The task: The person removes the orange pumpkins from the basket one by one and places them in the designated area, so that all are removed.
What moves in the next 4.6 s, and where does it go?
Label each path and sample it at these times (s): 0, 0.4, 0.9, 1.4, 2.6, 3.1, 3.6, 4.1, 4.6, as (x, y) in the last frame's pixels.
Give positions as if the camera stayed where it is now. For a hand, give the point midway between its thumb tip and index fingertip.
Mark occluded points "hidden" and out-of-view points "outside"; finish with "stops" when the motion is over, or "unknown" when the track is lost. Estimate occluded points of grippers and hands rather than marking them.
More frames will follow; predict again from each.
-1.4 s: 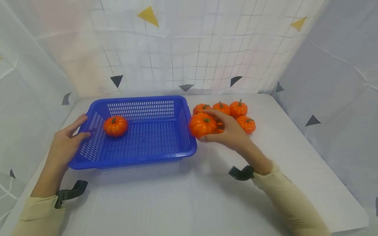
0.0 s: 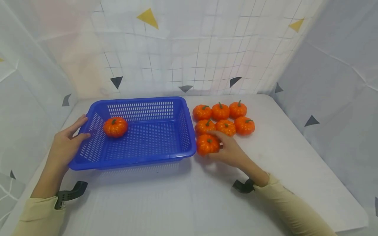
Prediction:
right hand: (211, 143) (212, 147) (211, 147) (210, 147) (214, 140) (208, 126) (190, 114) (171, 108) (149, 109)

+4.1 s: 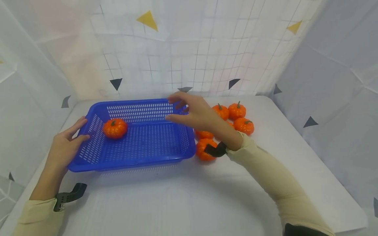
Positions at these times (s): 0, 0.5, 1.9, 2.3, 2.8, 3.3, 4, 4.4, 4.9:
right hand: (170, 110) (149, 110) (124, 119) (119, 119) (116, 123) (118, 128) (119, 131) (118, 130) (119, 126)

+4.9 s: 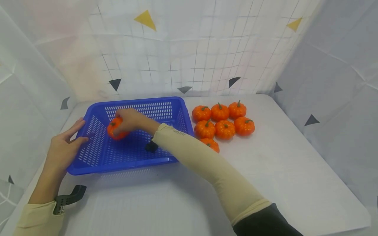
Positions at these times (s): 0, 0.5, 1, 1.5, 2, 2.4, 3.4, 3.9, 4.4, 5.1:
small orange pumpkin: (119, 129) (114, 124) (113, 117) (114, 115) (119, 115) (129, 115) (151, 117) (163, 117) (174, 119) (196, 117)
right hand: (118, 127) (115, 121) (115, 114) (116, 111) (121, 111) (130, 112) (152, 112) (165, 112) (177, 113) (198, 112)

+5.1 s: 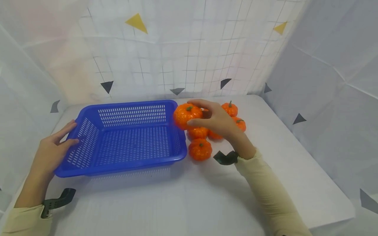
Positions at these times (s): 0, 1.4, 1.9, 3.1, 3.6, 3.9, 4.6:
small orange pumpkin: (188, 116) (208, 124) (218, 128) (224, 138) (223, 140) (223, 143) (223, 148)
right hand: (190, 112) (211, 121) (222, 125) (228, 136) (228, 138) (228, 141) (226, 146)

